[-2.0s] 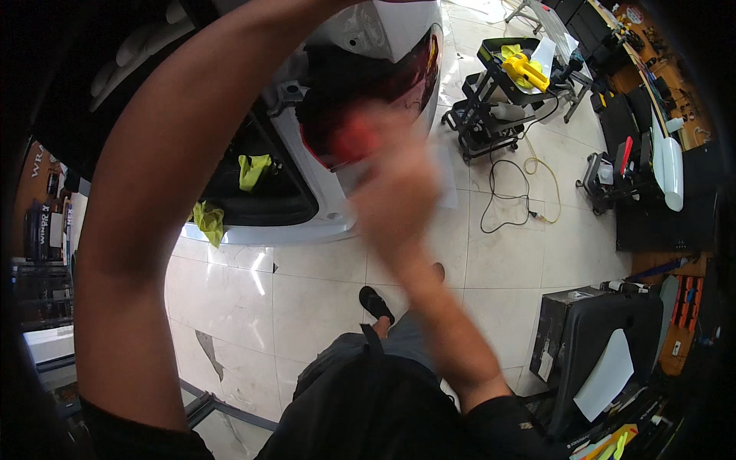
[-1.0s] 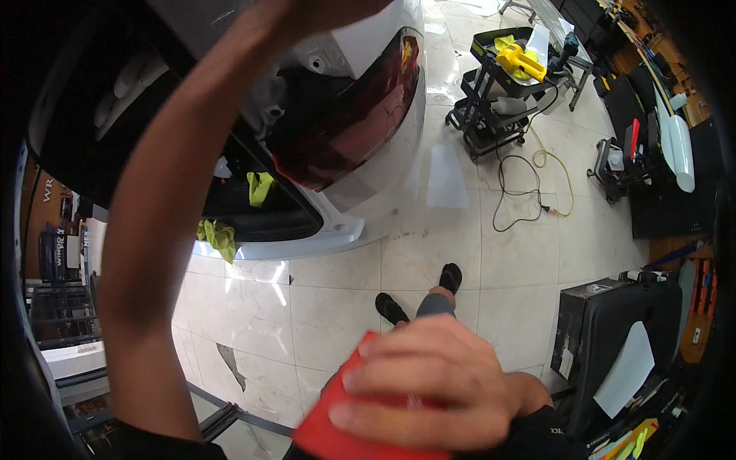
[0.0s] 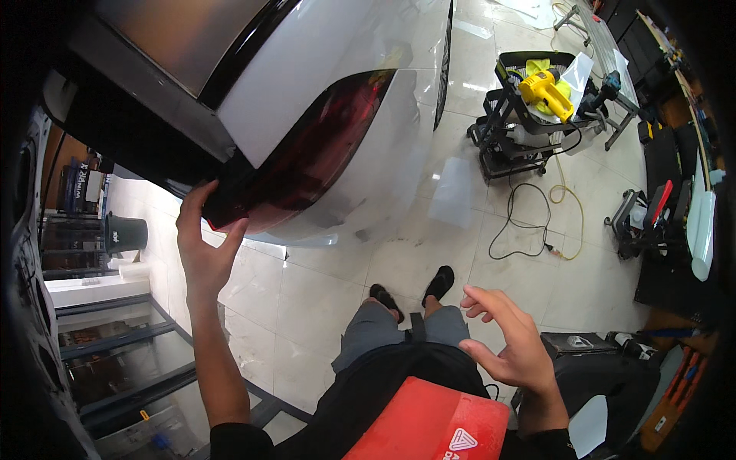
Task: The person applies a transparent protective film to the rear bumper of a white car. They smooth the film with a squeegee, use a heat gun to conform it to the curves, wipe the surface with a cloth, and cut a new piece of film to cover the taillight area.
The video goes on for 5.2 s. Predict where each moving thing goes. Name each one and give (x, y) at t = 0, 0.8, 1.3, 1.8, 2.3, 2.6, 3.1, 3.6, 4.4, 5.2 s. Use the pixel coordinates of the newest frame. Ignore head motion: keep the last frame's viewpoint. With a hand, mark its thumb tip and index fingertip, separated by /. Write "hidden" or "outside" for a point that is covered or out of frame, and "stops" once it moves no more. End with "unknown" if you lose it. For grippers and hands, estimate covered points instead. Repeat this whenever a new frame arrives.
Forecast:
yellow heat gun: (545, 93) (545, 93) (545, 93) (545, 93) (545, 93) (545, 93) (542, 84) (605, 116) (552, 151) (559, 145)
yellow microfiber cloth: (538, 72) (538, 72) (538, 72) (538, 72) (538, 72) (538, 72) (538, 72) (538, 72) (498, 68) (516, 184)
left hand: (242, 222)/(214, 184) (247, 223)/(217, 186) (245, 224)/(215, 187) (235, 234)/(205, 201) (214, 254)/(192, 220) (223, 261)/(189, 215) (218, 260)/(186, 225) (560, 132)/(557, 120) (499, 38)/(485, 30) (509, 225)/(517, 220)
right hand: (462, 345)/(466, 290) (455, 321)/(456, 257) (548, 242)/(535, 194) (593, 205)/(582, 167) (558, 119)/(556, 117) (549, 107)/(547, 105) (542, 102)/(547, 97) (596, 143)/(602, 132) (548, 168)/(552, 161) (550, 151)/(555, 143)

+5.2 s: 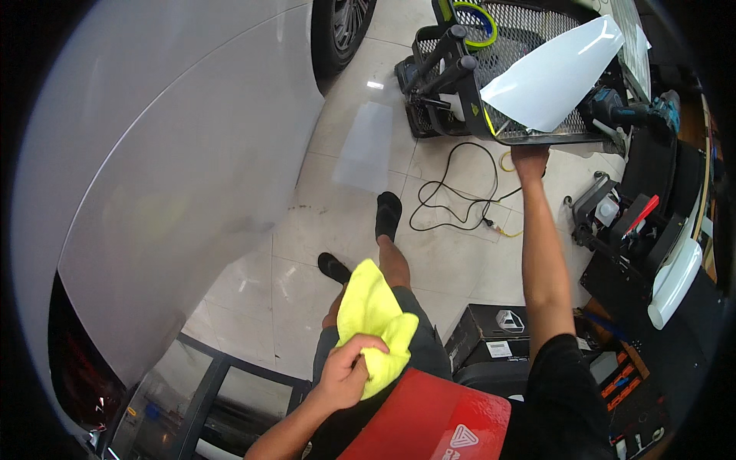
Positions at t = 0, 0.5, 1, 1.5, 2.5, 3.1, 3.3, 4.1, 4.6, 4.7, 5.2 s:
yellow microfiber cloth: (374, 325) (287, 458) (92, 391) (145, 412) (210, 419) (185, 440) (163, 448) (137, 433) (122, 413) (142, 436) (140, 432)
left hand: (364, 354)/(379, 348) (232, 385)/(242, 384) (268, 416)/(265, 409) (255, 403)/(243, 387) (221, 435)/(201, 423) (201, 452)/(176, 433) (161, 454)/(148, 447) unknown
right hand: (509, 137)/(520, 125) outside (99, 406)/(78, 412) (146, 412)/(135, 401) (213, 430)/(206, 416) outside (155, 455)/(139, 444) (118, 419)/(107, 425) stops

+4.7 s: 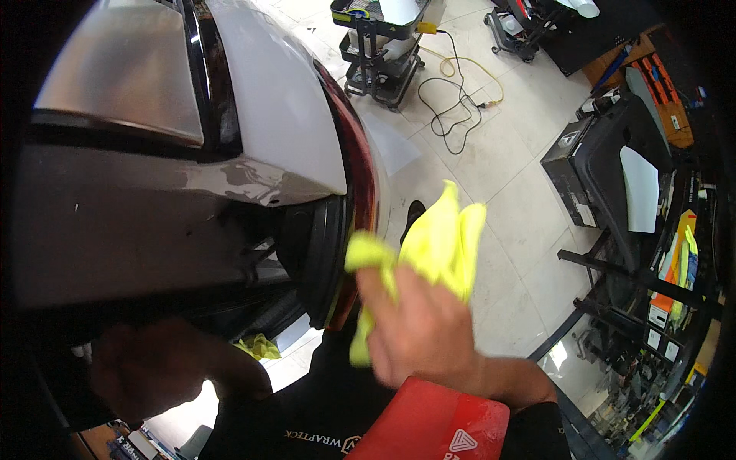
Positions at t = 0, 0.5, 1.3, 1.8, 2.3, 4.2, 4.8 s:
yellow microfiber cloth: (431, 251) (423, 228) (437, 209) (523, 336) (415, 273) (442, 269) (408, 269)
left hand: (117, 344)/(100, 336) (121, 351)/(108, 349) (131, 327)/(111, 316) (133, 341)/(115, 328) (146, 327)/(128, 313) (137, 331)/(112, 312) (146, 333)/(121, 314)
right hand: (382, 309)/(367, 245) (380, 284)/(365, 219) (456, 196)/(455, 180) (575, 355)/(585, 335) (361, 219)/(392, 218) (455, 254)/(461, 257) (382, 325)/(373, 278)

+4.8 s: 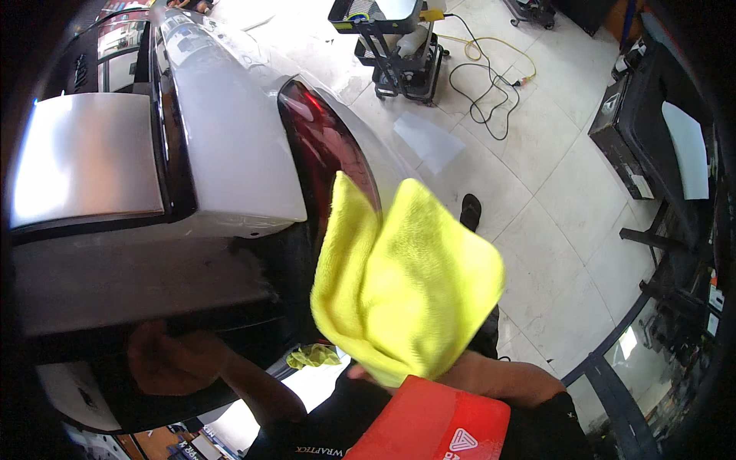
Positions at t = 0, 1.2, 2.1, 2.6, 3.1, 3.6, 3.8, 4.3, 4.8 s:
yellow microfiber cloth: (403, 282) (343, 111) (361, 252) (364, 236) (357, 160) (358, 196) (376, 281) (338, 92) (381, 186)
left hand: (169, 344)/(151, 331) (178, 336)/(160, 327) (161, 349)/(151, 328) (167, 330)/(139, 337) (162, 347)/(130, 354) (167, 340)/(130, 345) (176, 331)/(140, 342) (170, 345)/(134, 350) (168, 332)/(142, 336)
right hand: (371, 341)/(369, 293) (300, 114)/(314, 141) (347, 360)/(332, 331) (338, 338)/(329, 309) (325, 227)/(342, 234) (330, 292)/(333, 282) (358, 366)/(340, 342) (300, 106)/(308, 133) (356, 250)/(352, 225)

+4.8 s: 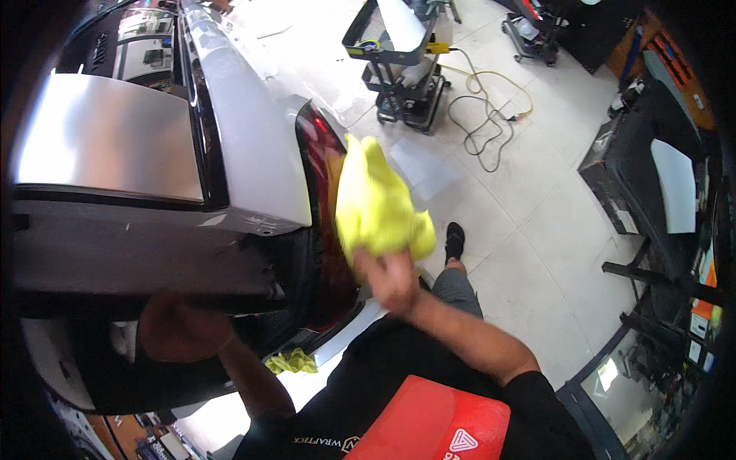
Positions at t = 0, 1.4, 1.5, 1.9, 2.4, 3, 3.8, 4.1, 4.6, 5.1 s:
yellow microfiber cloth: (377, 205) (379, 31) stops
spray bottle with grey trigger: hidden (442, 16) (442, 16) (442, 16) (442, 16) (463, 11) (575, 146) (610, 220) (590, 141) (469, 32)
left hand: (176, 306)/(150, 307) (177, 250)/(167, 257) (175, 247)/(164, 254) (171, 268)/(160, 275) (171, 286)/(158, 292) (176, 332)/(157, 333) (174, 310)/(161, 291) (172, 302)/(166, 291) (181, 327)/(172, 309) (196, 365)/(177, 349)
right hand: (351, 256)/(350, 235) (429, 93)/(425, 92) (426, 86)/(424, 86) (435, 67)/(433, 67) (437, 68)/(436, 67) (472, 0)/outside (554, 135)/(508, 124) (599, 225)/(572, 222) (566, 131)/(545, 104) (453, 12)/(452, 11)

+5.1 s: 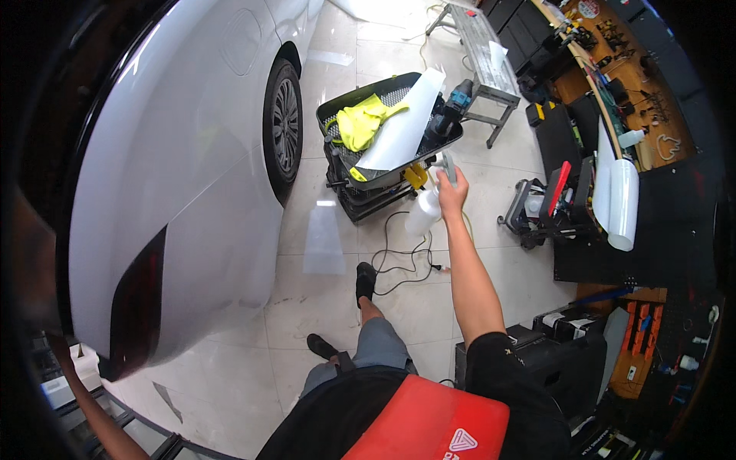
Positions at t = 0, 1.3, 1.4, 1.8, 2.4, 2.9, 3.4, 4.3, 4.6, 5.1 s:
spray bottle with grey trigger: (429, 201) (404, 182) (404, 182) (404, 182) (404, 182) (404, 182) (404, 182) (404, 182) (404, 182) hidden
spray bottle with black trigger: hidden (342, 203) (343, 215) (345, 380) (290, 455) outside outside (349, 268) hidden hidden
left hand: (56, 324)/(48, 306) (61, 359)/(53, 342) (59, 341)/(52, 324) (62, 308)/(59, 296) (59, 306)/(56, 303) (61, 309)/(52, 301) (60, 312)/(59, 301) (75, 349)/(71, 342) (227, 399)/(226, 399) (306, 332)/(309, 328)
right hand: (434, 170)/(437, 165) (344, 226)/(353, 213) (340, 236)/(361, 220) (355, 366)/(395, 354) (273, 426)/(240, 408) outside/(259, 447) outside (349, 243)/(338, 213) (357, 190)/(358, 164) (370, 175)/(375, 161)

